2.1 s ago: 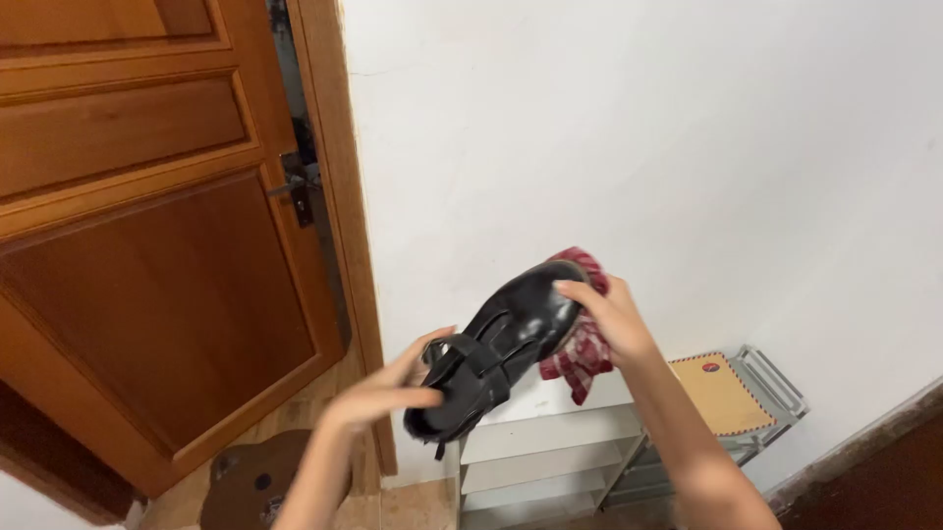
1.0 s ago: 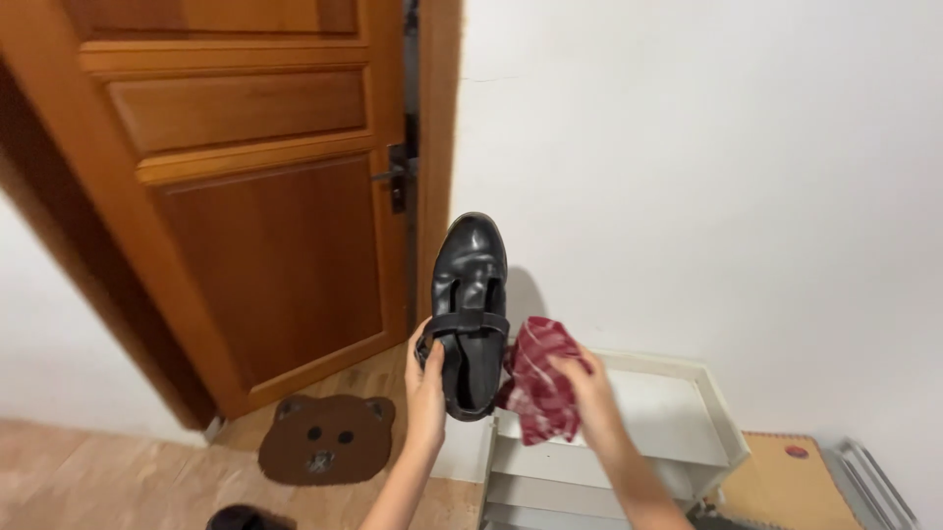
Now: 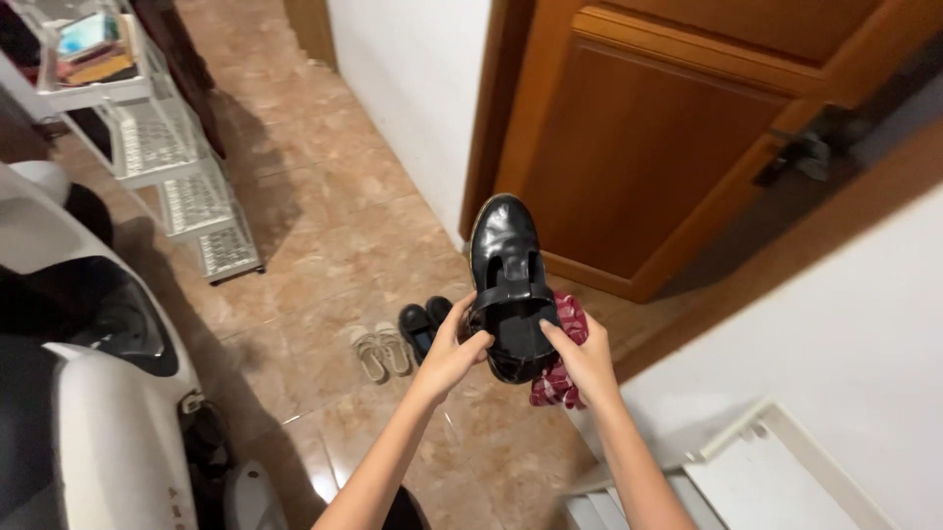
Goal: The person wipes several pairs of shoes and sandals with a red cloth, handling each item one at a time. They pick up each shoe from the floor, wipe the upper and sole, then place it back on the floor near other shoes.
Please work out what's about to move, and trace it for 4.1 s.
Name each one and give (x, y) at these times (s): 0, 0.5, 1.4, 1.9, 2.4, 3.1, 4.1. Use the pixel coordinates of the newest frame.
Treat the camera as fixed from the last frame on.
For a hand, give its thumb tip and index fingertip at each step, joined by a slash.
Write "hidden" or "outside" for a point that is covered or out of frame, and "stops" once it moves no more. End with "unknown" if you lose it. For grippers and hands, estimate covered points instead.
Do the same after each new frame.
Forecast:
black T-strap shoe: (511, 287) (413, 272) (447, 304) (447, 297) (449, 288) hidden hidden
red plaid cloth: (560, 356) (451, 314) (468, 347) (471, 329) (484, 330) (526, 275) outside
left hand: (487, 334)/(476, 293) (402, 308)/(397, 289) (447, 331)/(440, 322) (457, 328)/(445, 312) (460, 327)/(449, 307) (512, 297)/(520, 262) outside
right hand: (545, 323)/(545, 311) (434, 292)/(438, 284) (469, 337)/(476, 328) (464, 321)/(471, 315) (480, 320)/(488, 319) (522, 278)/(533, 260) outside

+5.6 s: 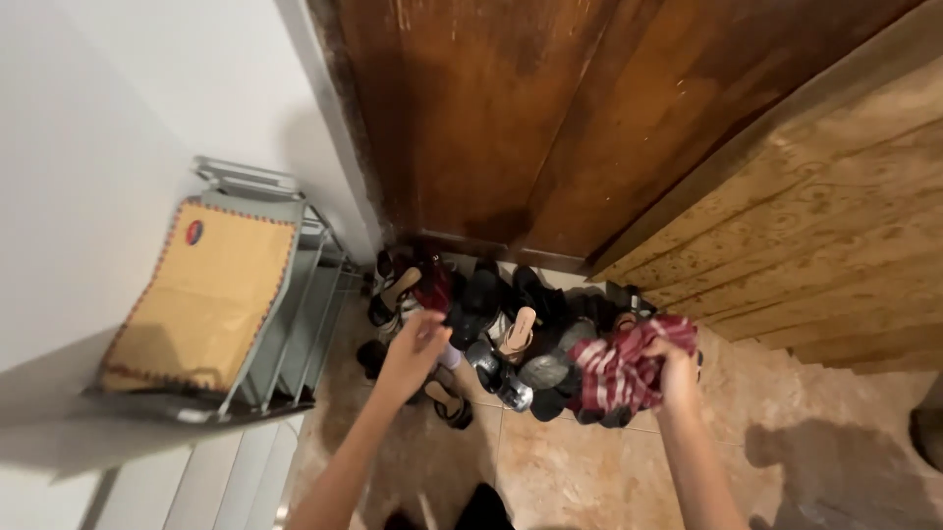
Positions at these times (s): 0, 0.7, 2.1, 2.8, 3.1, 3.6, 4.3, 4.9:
black T-strap shoe with scuffed toe: (373, 359) (373, 359) (437, 323) (429, 300) (379, 288) (73, 516) outside outside
red plaid cloth: (626, 365) (531, 421) (486, 371) (506, 365) (463, 317) outside outside outside
left hand: (445, 332)/(441, 318) (501, 377)/(498, 374) (446, 339)/(451, 343) (431, 322)/(419, 316) (385, 312)/(374, 292) outside/(124, 515) unknown
right hand: (650, 342)/(648, 343) (531, 383)/(532, 395) (476, 350)/(478, 349) (484, 333)/(484, 338) (456, 260)/(441, 263) outside/(240, 482) outside unknown

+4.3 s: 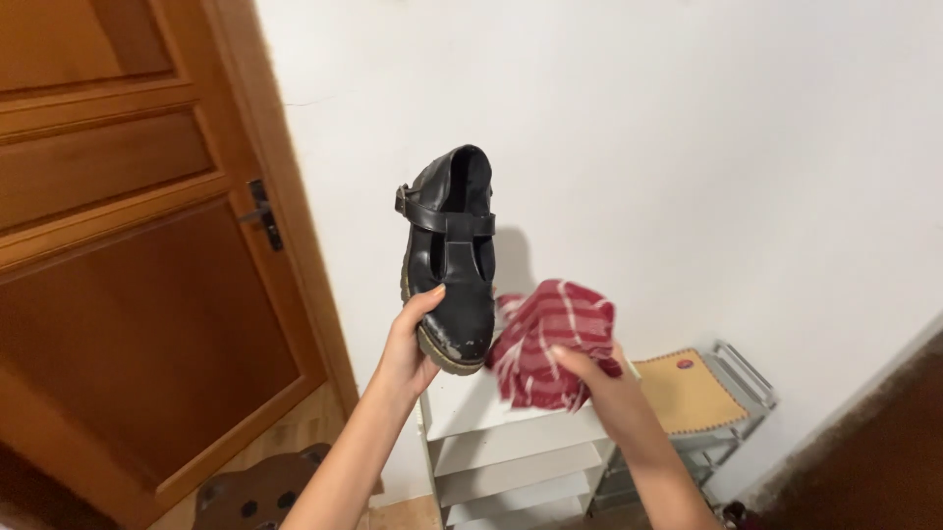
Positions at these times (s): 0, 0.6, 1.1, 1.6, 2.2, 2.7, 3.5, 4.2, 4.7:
black T-strap shoe with scuffed toe: (449, 256) (480, 283) (492, 320) (509, 320) (511, 339) (540, 339) (514, 347) (500, 364) (466, 360)
red plaid cloth: (553, 346) (501, 336) (517, 283) (542, 262) (547, 267) (568, 231) (595, 300) (535, 302) (492, 335)
left hand: (438, 288)/(472, 279) (449, 310)/(465, 296) (486, 332)/(478, 326) (506, 346)/(488, 303) (511, 370)/(496, 315) (528, 382)/(514, 333) (471, 381)/(475, 365) (507, 373)/(442, 331) (447, 334)/(466, 320)
right hand: (562, 348)/(557, 324) (521, 360)/(494, 325) (538, 293)/(505, 259) (561, 272)/(542, 237) (573, 283)/(541, 250) (567, 264)/(550, 244) (593, 299)/(580, 277) (525, 314)/(528, 291) (487, 373)/(471, 329)

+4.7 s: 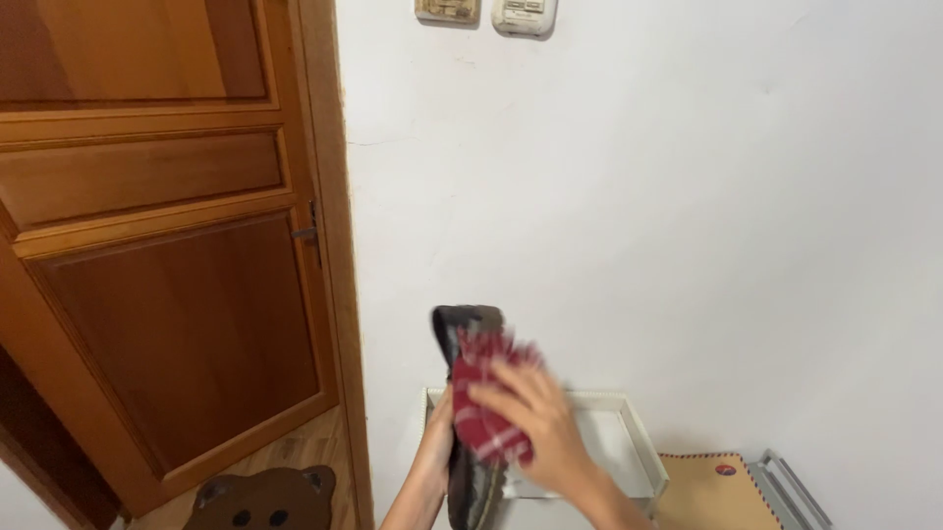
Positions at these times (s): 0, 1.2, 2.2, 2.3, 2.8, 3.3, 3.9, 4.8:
black T-strap shoe with scuffed toe: (466, 417) (449, 380) (407, 355) (426, 359) (466, 362) (531, 422) (327, 493) outside
red plaid cloth: (494, 397) (531, 386) (534, 427) (543, 403) (523, 433) (594, 359) (402, 459) (204, 516)
left hand: (454, 385)/(476, 376) (425, 359)/(436, 351) (385, 368)/(369, 364) (408, 370)/(391, 361) (458, 375)/(450, 361) (481, 461)/(484, 425) outside/(338, 506) outside
right hand: (482, 435)/(473, 388) (556, 435)/(522, 378) (537, 446)/(530, 397) (544, 443)/(539, 387) (559, 396)/(528, 388) (566, 359)/(562, 337) (384, 455)/(388, 447) (194, 529)/(200, 507)

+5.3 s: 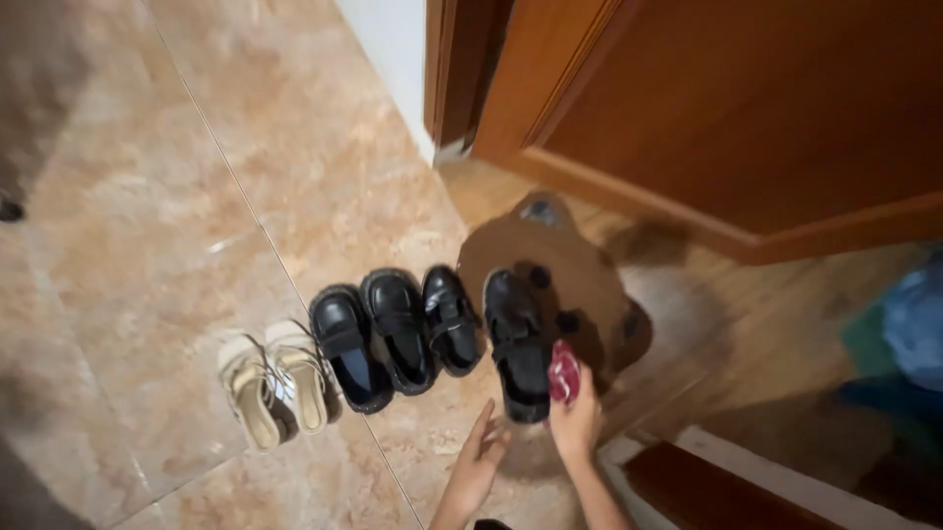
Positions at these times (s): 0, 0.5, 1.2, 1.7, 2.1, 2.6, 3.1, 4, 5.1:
black T-strap shoe with scuffed toe: (517, 344) (499, 287) (452, 334) stops
red plaid cloth: (563, 375) (531, 308) (549, 313) (675, 458) hidden hidden hidden hidden outside
left hand: (505, 441)/(489, 406) (526, 357)/(510, 333) (521, 371)/(505, 345) (623, 441)/(633, 406) unknown
right hand: (557, 382)/(574, 362) (528, 314)/(534, 295) (539, 313)/(556, 300) (675, 459)/(685, 425) outside unknown

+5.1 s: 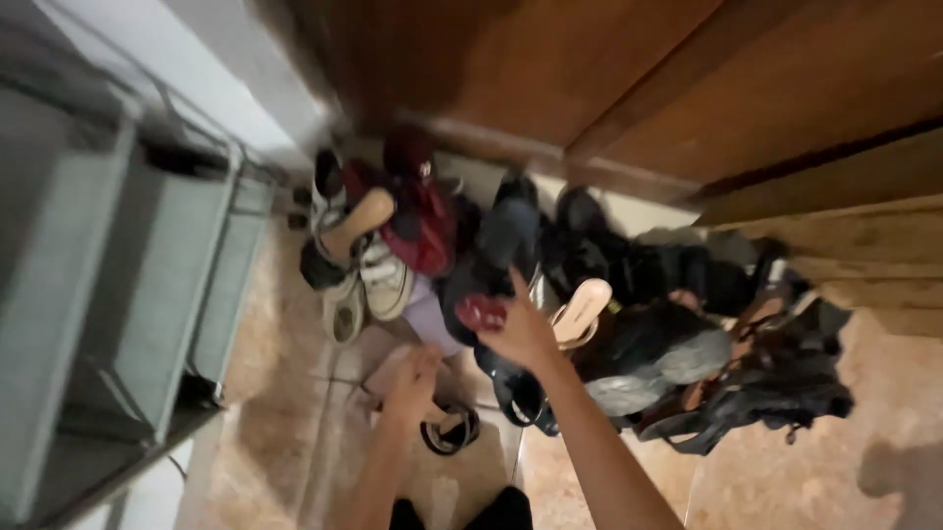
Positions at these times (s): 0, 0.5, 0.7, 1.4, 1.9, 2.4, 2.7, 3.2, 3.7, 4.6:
red plaid cloth: (480, 314) (508, 296) (513, 354) hidden hidden hidden hidden hidden hidden hidden
black thong sandal with buckle: (492, 268) (505, 261) (495, 306) hidden hidden hidden hidden hidden hidden hidden
left hand: (431, 360)/(438, 353) (423, 354)/(433, 342) (407, 340)/(417, 329) unknown
right hand: (483, 335)/(489, 304) (501, 299)/(515, 276) (511, 355)/(519, 327) unknown

